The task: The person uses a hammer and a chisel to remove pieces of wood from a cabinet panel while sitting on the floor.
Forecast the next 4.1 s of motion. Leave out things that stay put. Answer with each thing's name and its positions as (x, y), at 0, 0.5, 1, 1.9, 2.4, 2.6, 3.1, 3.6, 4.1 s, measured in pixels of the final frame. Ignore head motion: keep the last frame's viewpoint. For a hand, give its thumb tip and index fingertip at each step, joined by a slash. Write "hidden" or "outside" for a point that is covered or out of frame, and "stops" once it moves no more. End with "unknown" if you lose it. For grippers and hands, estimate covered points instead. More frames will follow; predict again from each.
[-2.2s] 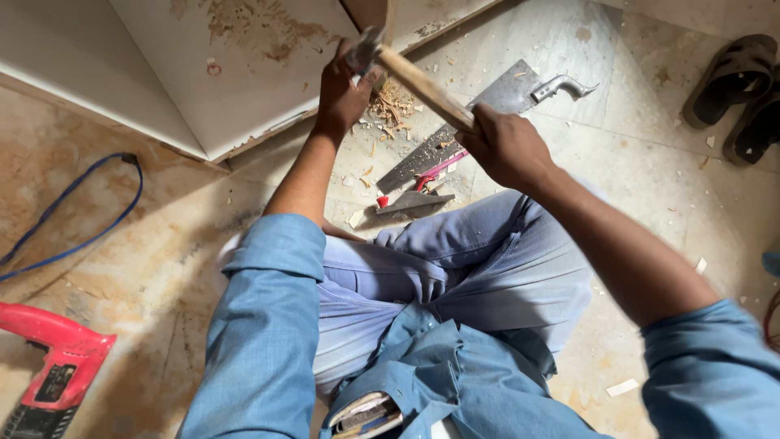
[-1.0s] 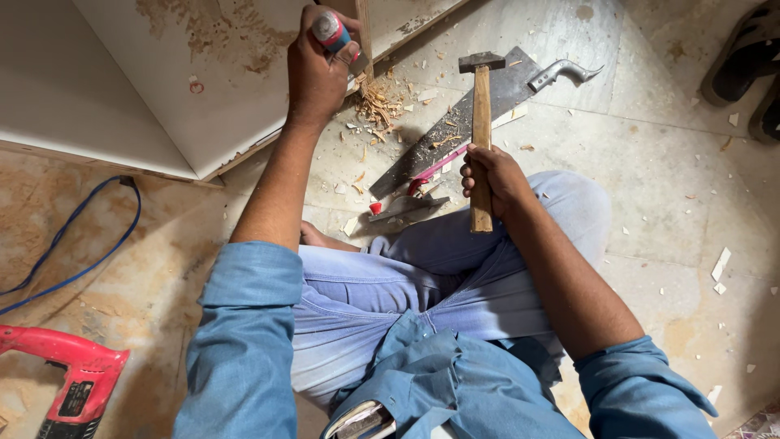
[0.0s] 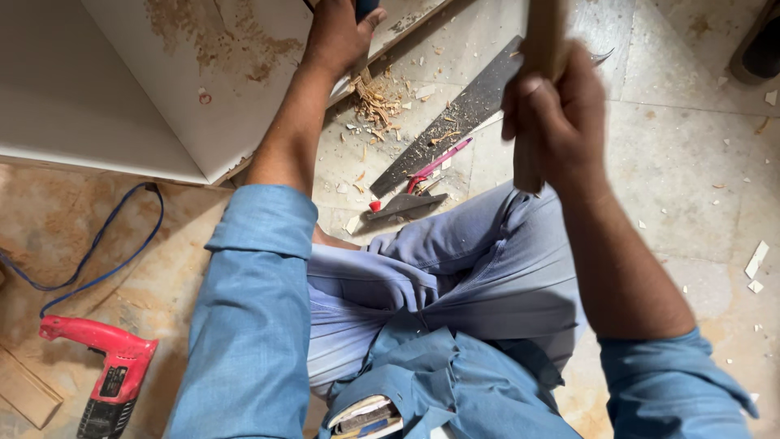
wooden-handled hammer: (541, 55) (492, 33) (489, 26) (513, 19) (535, 20) (421, 50) (411, 36) (485, 118) (485, 123)
chisel with red and blue handle: (364, 17) (353, 20) (349, 16) (345, 27) (342, 27) (332, 31) (337, 30) (321, 52) (327, 42)
left hand: (386, 16)/outside (374, 15)/(357, 0) (365, 13)/outside (362, 20)/(349, 3) (360, 21)/(345, 6) (345, 22)/(331, 1) (351, 31)/(334, 12) (345, 53)/(316, 34) (331, 25)/(312, 7)
right hand: (525, 85)/(525, 72) (495, 54)/(503, 61) (489, 60)/(509, 63) (494, 57)/(496, 37) (498, 29)/(498, 8) (454, 97)/(481, 95) (446, 81)/(468, 68) (480, 134)/(482, 144) (481, 136)/(481, 145)

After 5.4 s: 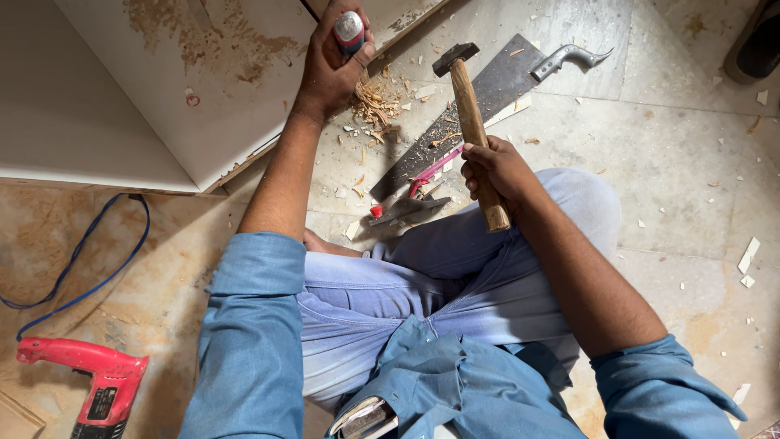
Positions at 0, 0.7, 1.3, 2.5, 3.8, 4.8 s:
wooden-handled hammer: (473, 127) (469, 110) (462, 67) (468, 42) hidden hidden
chisel with red and blue handle: (351, 43) (352, 35) (352, 21) (358, 17) (360, 26) (355, 24)
left hand: (375, 44)/(367, 23) (385, 33)/(367, 28) (380, 20)/(365, 2) (387, 21)/(371, 3) (388, 28)/(371, 14) (385, 21)/(367, 16)
right hand: (466, 144)/(470, 153) (466, 142)/(469, 143) (476, 111)/(493, 103) (488, 91)/(499, 94) (677, 6)/(678, 6) unknown

